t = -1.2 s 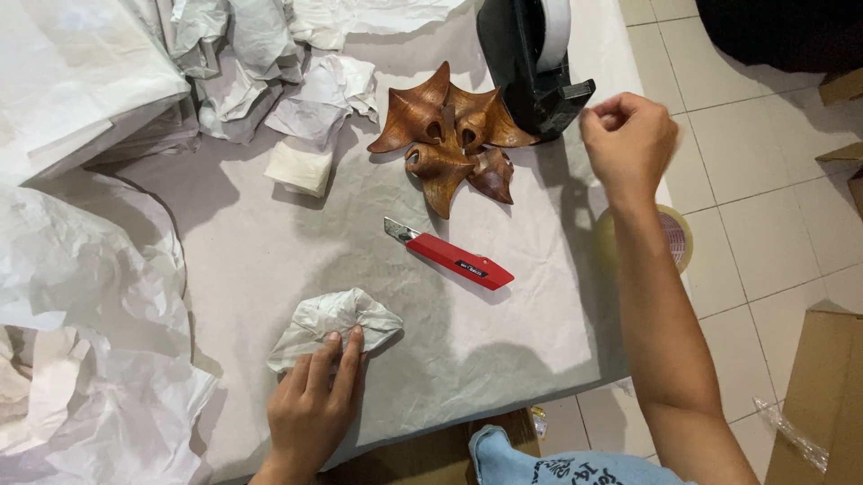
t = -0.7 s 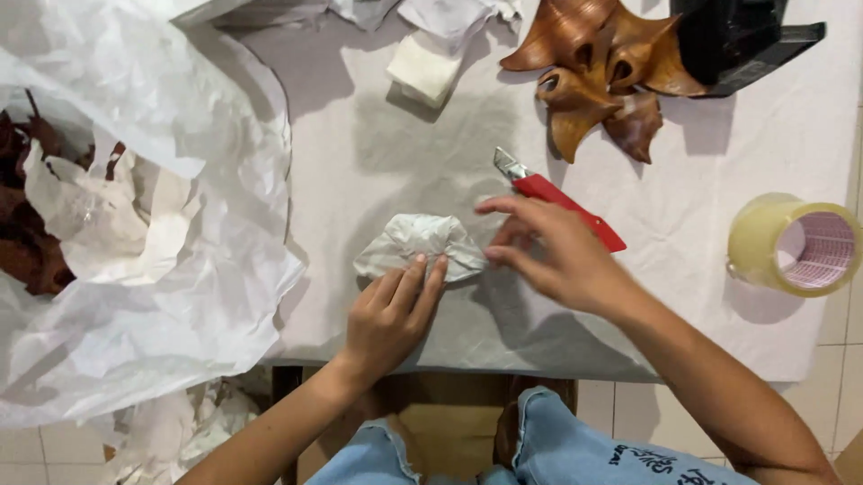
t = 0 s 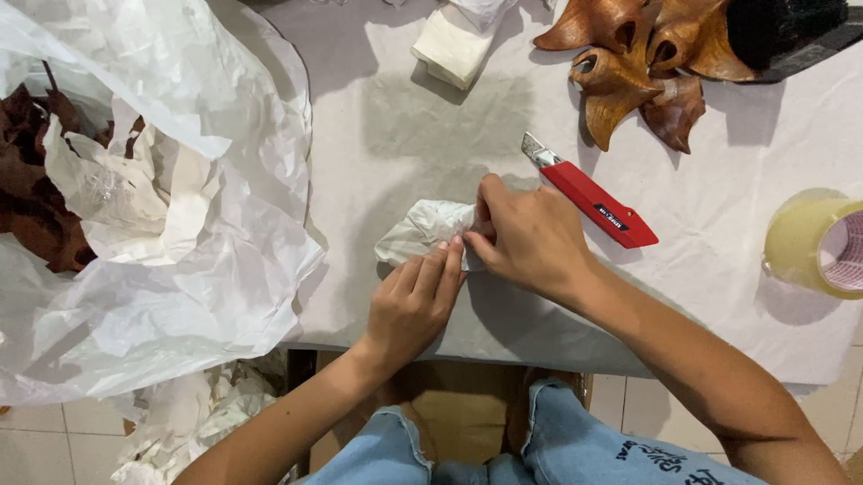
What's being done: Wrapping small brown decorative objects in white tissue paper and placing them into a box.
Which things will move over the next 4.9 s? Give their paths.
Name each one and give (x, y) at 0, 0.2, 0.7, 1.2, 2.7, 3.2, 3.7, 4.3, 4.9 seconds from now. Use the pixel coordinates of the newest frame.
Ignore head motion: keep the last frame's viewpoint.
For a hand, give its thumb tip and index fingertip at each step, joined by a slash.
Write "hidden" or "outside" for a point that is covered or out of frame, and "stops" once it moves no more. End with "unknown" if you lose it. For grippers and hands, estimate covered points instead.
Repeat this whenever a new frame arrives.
white tissue-wrapped bundle: (431, 233) (433, 234) (446, 242) (445, 239) (446, 245) (437, 235) (430, 236) (432, 233) (443, 237)
left hand: (463, 266)/(458, 242) (463, 264)/(455, 240) (398, 240)/(392, 211) (425, 258)/(401, 209) (429, 257)/(404, 219) (435, 258)/(399, 219) (433, 262)/(401, 230) stops
right hand: (472, 236)/(488, 217) (472, 231)/(509, 216) (519, 199)/(522, 182) (531, 209)/(526, 189) (821, 104)/outside (460, 267)/(467, 244) (445, 248)/(455, 233) (438, 249)/(471, 230) (463, 257)/(506, 241)

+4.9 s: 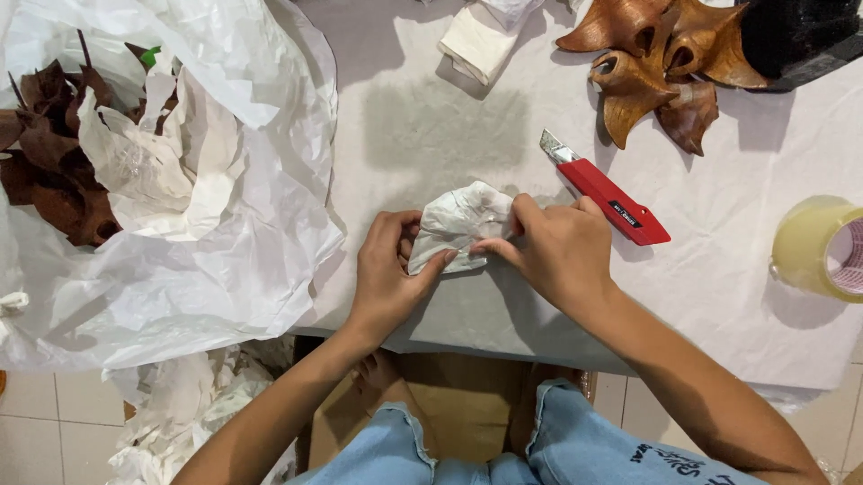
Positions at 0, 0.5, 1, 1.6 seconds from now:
white tissue-wrapped bundle: (462, 226) (481, 228) (495, 206) (481, 217)
left hand: (452, 250)/(422, 218) (455, 262)/(470, 258) (494, 295)/(484, 242) (459, 226)/(452, 209)
right hand: (481, 247)/(524, 232) (547, 195)/(513, 231) (518, 226)/(517, 215) (500, 239)/(500, 210)

